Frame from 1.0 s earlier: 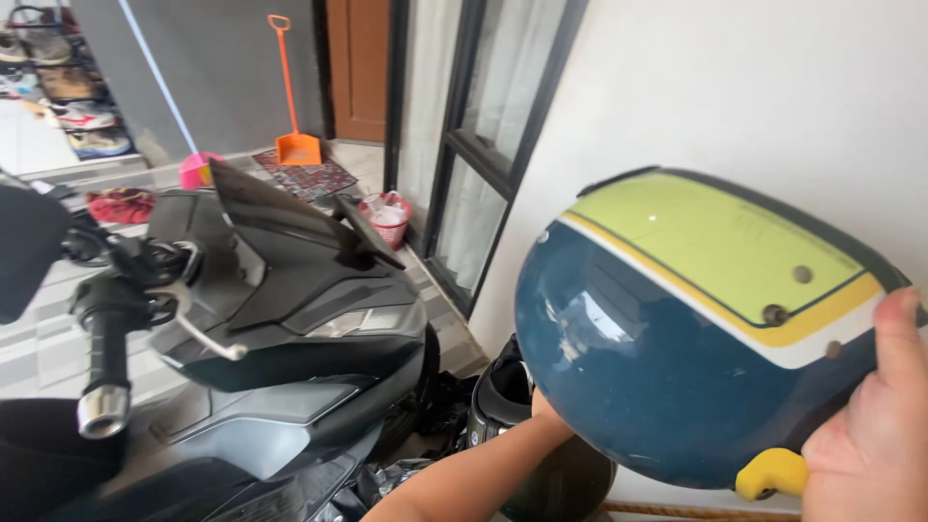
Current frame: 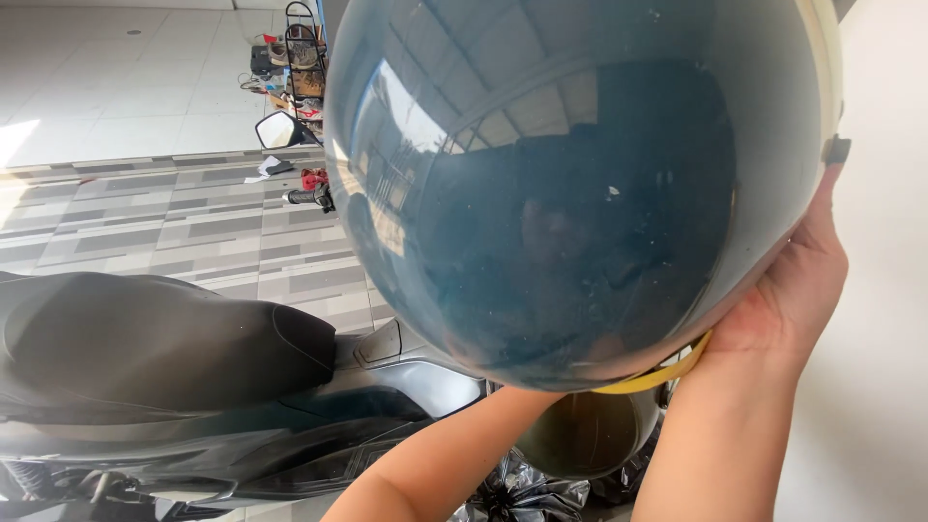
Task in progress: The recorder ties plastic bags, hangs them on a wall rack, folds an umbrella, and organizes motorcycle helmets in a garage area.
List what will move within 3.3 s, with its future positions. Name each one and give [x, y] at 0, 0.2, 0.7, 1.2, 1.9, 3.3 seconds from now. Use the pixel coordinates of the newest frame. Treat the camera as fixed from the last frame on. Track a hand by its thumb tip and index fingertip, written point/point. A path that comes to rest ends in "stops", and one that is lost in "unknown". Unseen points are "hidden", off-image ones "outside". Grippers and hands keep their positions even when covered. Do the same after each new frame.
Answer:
blue helmet with yellow trim: [580, 174] [636, 191] [870, 320] [895, 338] [896, 265] [698, 312]
olive-brown helmet with clear visor: [587, 428] [566, 434] [553, 446] [603, 322] [630, 220] [402, 220]
left hand: [585, 341]/[586, 330] [575, 338]/[579, 330] [579, 365]/[559, 377] [498, 253]/[523, 261] [402, 215]/[456, 196] [554, 370]/[584, 390]
right hand: [834, 167]/[770, 133] [914, 205]/[828, 152] outside outside [848, 238]/[817, 234] [811, 298]/[799, 284]

